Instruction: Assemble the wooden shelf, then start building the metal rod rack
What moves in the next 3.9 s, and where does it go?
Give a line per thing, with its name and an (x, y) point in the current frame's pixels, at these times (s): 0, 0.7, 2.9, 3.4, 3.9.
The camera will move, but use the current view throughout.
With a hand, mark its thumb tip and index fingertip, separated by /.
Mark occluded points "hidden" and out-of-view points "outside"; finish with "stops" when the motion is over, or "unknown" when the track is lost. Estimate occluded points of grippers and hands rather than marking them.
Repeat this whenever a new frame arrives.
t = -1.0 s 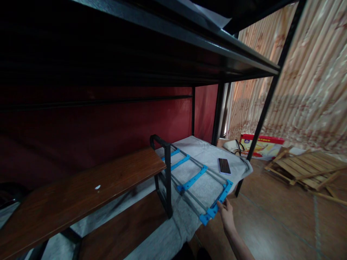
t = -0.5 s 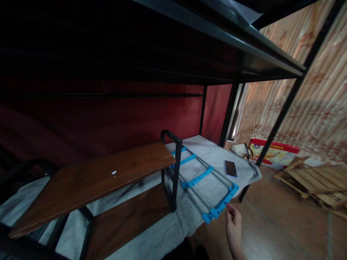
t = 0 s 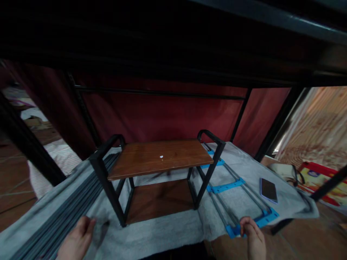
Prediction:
left hand: (95, 220)/(91, 227) (95, 202)/(93, 204) unknown
right hand: (244, 223)/(243, 226) (238, 211)/(237, 211) (227, 140)/(226, 144) unknown

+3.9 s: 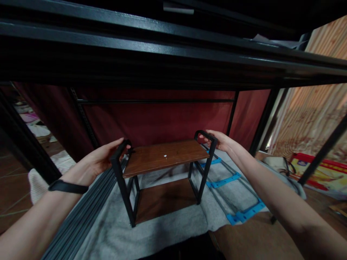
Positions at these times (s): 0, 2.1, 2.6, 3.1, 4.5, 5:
wooden shelf with black metal handles: (165, 162) (308, 239) (292, 227) (289, 231) (283, 211) (283, 211)
left hand: (125, 142)/(128, 146) (274, 242)/(278, 247) (265, 236)/(266, 238) unknown
right hand: (205, 132)/(201, 136) (333, 218)/(338, 224) (314, 217)/(313, 220) (310, 213)/(308, 215) (313, 214)/(316, 211) (268, 193)/(265, 190)

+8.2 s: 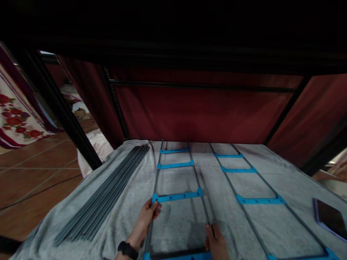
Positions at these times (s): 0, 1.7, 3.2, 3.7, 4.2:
rack side frame with blue crossbars: (178, 196) (166, 196) hidden hidden (156, 195)
rack side frame with blue crossbars: (260, 201) (260, 201) (255, 193) (226, 199) hidden
left hand: (160, 200)/(159, 201) (149, 190)/(144, 199) unknown
right hand: (206, 223)/(207, 234) (193, 230)/(191, 227) (242, 202)/(237, 204) (208, 214)/(208, 212) unknown

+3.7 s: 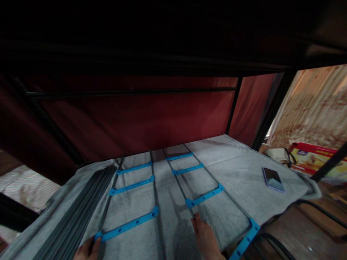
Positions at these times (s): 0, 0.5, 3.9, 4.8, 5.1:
rack side frame with blue crossbars: (205, 197) hidden (193, 204) stops
gray metal rod: hidden hidden (72, 245) (110, 160) (98, 147)

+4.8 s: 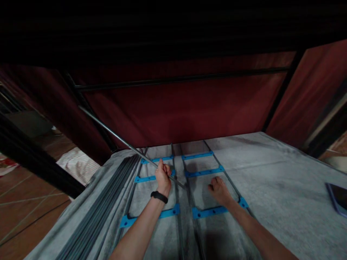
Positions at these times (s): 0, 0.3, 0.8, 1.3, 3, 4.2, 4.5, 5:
rack side frame with blue crossbars: (220, 210) (220, 210) (220, 210) (220, 210) (225, 202) (265, 203) (263, 199) (257, 202)
gray metal rod: (136, 149) (126, 136) (137, 123) (145, 115) (158, 111) (145, 169) (140, 175) (152, 179)
left hand: (161, 159)/(164, 172) (167, 150)/(171, 159) (174, 141)/(176, 146) (178, 140)/(180, 146) (183, 139)/(182, 142) (169, 163)/(167, 160) (157, 168)/(159, 165) (172, 172)/(177, 167)
right hand: (210, 186)/(210, 183) (209, 186)/(208, 177) (208, 186)/(207, 177) (206, 187)/(207, 177) (238, 176)/(236, 175) (249, 169)/(241, 165) (253, 164)/(248, 163) (260, 171)/(246, 155)

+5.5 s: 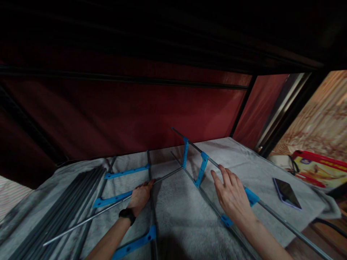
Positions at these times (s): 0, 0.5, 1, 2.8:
rack side frame with blue crossbars: (239, 208) (243, 205) (237, 214) (246, 216)
gray metal rod: (119, 202) (122, 202) (121, 203) (116, 240)
left hand: (149, 187)/(153, 181) (148, 188)/(154, 182) (150, 188)/(155, 181) (160, 213)/(162, 213)
right hand: (220, 185)/(212, 170) (207, 187)/(212, 174) (196, 175)/(195, 177) (195, 178)/(196, 186)

